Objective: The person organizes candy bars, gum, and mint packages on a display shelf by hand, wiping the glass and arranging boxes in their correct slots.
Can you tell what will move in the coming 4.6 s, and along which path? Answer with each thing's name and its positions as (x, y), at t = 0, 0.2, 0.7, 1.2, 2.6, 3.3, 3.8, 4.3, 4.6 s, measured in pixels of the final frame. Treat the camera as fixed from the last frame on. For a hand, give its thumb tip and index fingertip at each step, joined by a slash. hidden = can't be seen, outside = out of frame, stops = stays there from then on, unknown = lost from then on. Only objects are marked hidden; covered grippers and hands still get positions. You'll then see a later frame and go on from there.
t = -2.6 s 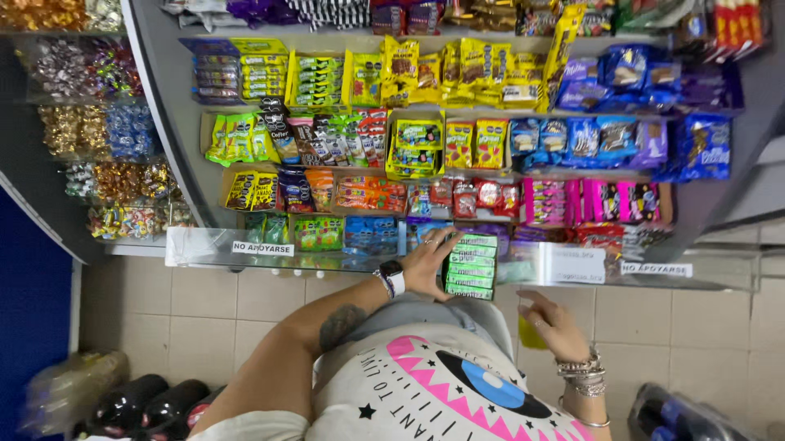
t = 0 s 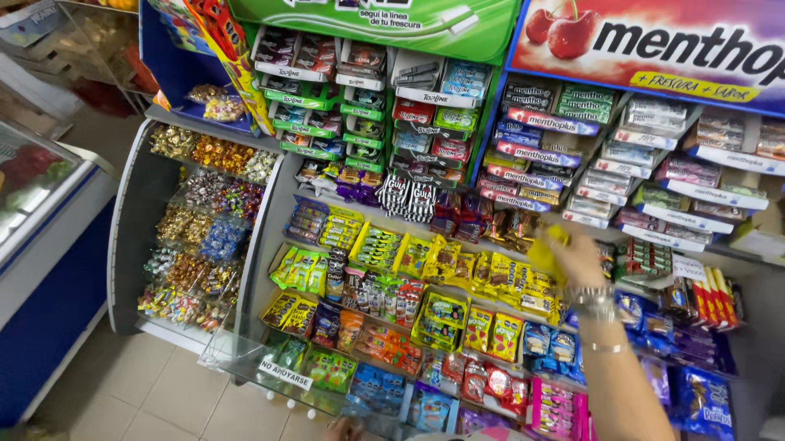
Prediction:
yellow cloth: (547, 251) (566, 362) outside (468, 431) hidden hidden outside outside outside
black Topline gum display box: hidden hidden hidden hidden outside outside (539, 399) outside outside
stack of black gum packs: hidden hidden hidden hidden hidden outside (540, 393) outside outside
left hand: (359, 428)/(357, 425) (372, 428)/(369, 413) (393, 436)/(394, 425) (397, 433)/(410, 403) outside outside (500, 380)/(489, 384) outside/(516, 437) outside/(528, 423)
right hand: (538, 231)/(548, 232) (555, 360)/(570, 338) outside (470, 428)/(471, 416) unknown

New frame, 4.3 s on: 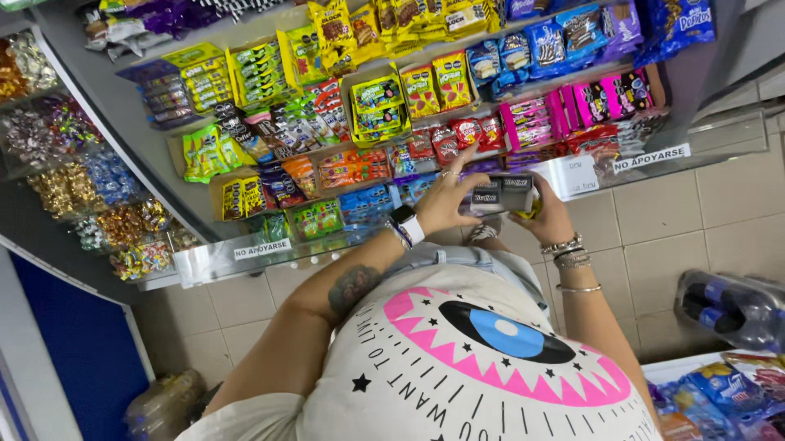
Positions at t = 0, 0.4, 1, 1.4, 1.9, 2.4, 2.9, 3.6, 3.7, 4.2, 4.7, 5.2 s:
yellow cloth: (527, 212) (571, 209) (523, 184) (540, 197) (531, 181) (615, 216) (658, 233) (593, 219) (593, 224) (546, 211) (564, 220) (604, 225)
black Topline gum display box: (500, 195) (512, 183) (514, 168) (516, 171) (514, 174) (518, 181) (532, 185) (532, 185) (533, 187) (526, 183) (545, 181) (573, 194)
stack of black gum packs: (500, 191) (510, 184) (506, 181) (516, 180) (506, 190) (518, 182) (534, 183) (534, 183) (533, 184) (524, 188) (521, 192) (548, 201)
left hand: (479, 222)/(486, 180) (496, 214)/(498, 162) (499, 200)/(503, 156) (505, 202)/(503, 158) (502, 205)/(504, 160) (499, 221)/(508, 166) (631, 241)/(627, 228) (526, 211)/(528, 201) (506, 205)/(508, 189) (501, 207)/(504, 181) (523, 206)/(510, 173) (521, 181)/(541, 175)
right hand: (504, 218)/(527, 171) (553, 210)/(571, 192) (526, 196)/(512, 184) (527, 211)/(516, 200) (537, 192)/(526, 173) (625, 204)/(625, 190) (669, 211)/(659, 204) (602, 223)/(593, 217) (600, 220)/(589, 212) (544, 190)/(543, 172) (555, 192)/(557, 176) (596, 179)/(598, 179)

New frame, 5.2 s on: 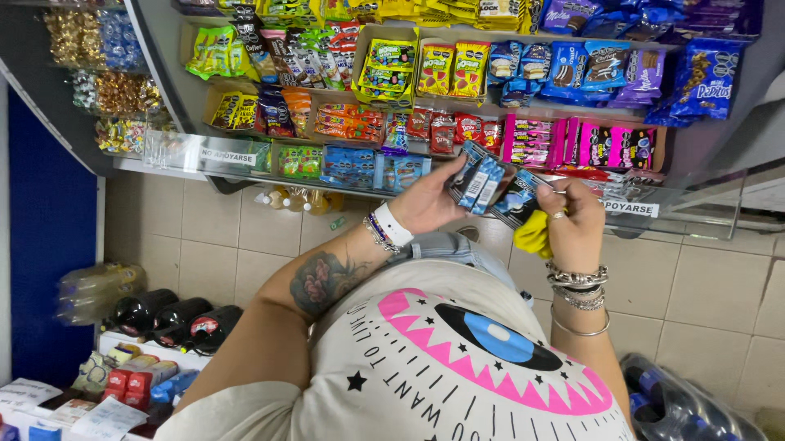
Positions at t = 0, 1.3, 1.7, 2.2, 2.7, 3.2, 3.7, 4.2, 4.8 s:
yellow cloth: (534, 235) (371, 209) (517, 186) (452, 235) (457, 225) (430, 258) (472, 337) (517, 388) (558, 435)
black Topline gum display box: (520, 200) (440, 152) (480, 186) (480, 186) (488, 180) (450, 210) (449, 261) (579, 404) (580, 417)
stack of black gum packs: (480, 180) (369, 152) (369, 167) (405, 187) (398, 179) stops
left hand: (467, 158)/(492, 164) (376, 138)/(421, 162) (369, 180)/(376, 142) (411, 206)/(401, 162) (405, 204)/(393, 153) (369, 198)/(377, 157) (416, 218)/(487, 213) (536, 370)/(584, 329) (556, 375)/(599, 388)
right hand: (542, 188)/(545, 190) (348, 197)/(389, 188) (509, 177)/(517, 172) (450, 239)/(448, 219) (456, 232)/(459, 205) (427, 261)/(425, 233) (461, 342)/(489, 322) (543, 394)/(554, 380) (566, 430)/(551, 426)

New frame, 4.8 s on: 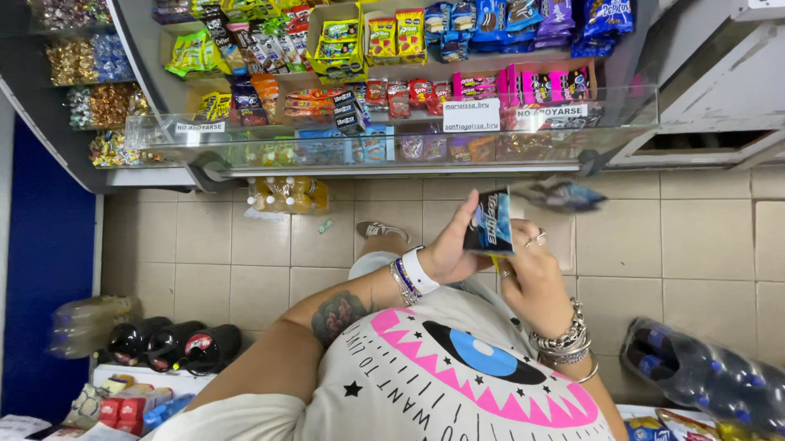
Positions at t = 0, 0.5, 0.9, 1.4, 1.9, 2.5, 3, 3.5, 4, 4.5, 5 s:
yellow cloth: (498, 261) (634, 291) (590, 247) (634, 268) (598, 252) (562, 248) (538, 246) (488, 185) (407, 81) stops
black Topline gum display box: (505, 220) (506, 187) (541, 222) (558, 244) (540, 233) (529, 228) (492, 182) (314, 149) (267, 118) (272, 59) (321, 58)
stack of black gum packs: (347, 110) (347, 110) (347, 110) (347, 110) (347, 110) (347, 110) (347, 110) (347, 110) (347, 110) (354, 97) (314, 45)
left hand: (480, 192)/(525, 204) (459, 149)/(525, 162) (495, 177)/(551, 168) (511, 198)/(558, 192) (504, 197)/(551, 193) (484, 205)/(527, 186) (446, 161)/(487, 153) (286, 161)/(298, 147) (244, 136)/(271, 116) (249, 59)/(280, 56) (297, 53)/(332, 49)
right hand: (507, 258)/(489, 250) (634, 296)/(639, 275) (553, 257)/(569, 223) (546, 239)/(538, 232) (525, 243)/(511, 246) (518, 255)/(519, 250) (552, 232)/(544, 211) (522, 165)/(508, 154) (401, 145)/(398, 102) (349, 117)/(356, 75) (325, 71)/(305, 11)

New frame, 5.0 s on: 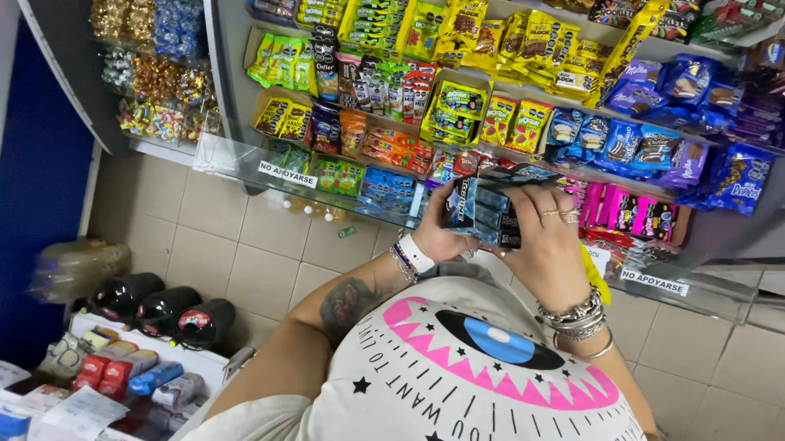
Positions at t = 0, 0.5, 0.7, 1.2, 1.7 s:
black Topline gum display box: (483, 207) (498, 195) (495, 190) (492, 201) (509, 173)
stack of black gum packs: (494, 214) (509, 203) (511, 193) (512, 197) (528, 164)
single black and blue gum pack: hidden (502, 234) (528, 227) (527, 188) (536, 180)
left hand: (450, 179)/(489, 185) (456, 182)/(505, 188) (458, 183)/(504, 188) (459, 181)/(508, 190) (470, 161)/(518, 171)
right hand: (494, 241)/(507, 192) (516, 241)/(512, 220) (534, 237)/(553, 205) (530, 202)/(531, 180) (517, 176)/(528, 173)

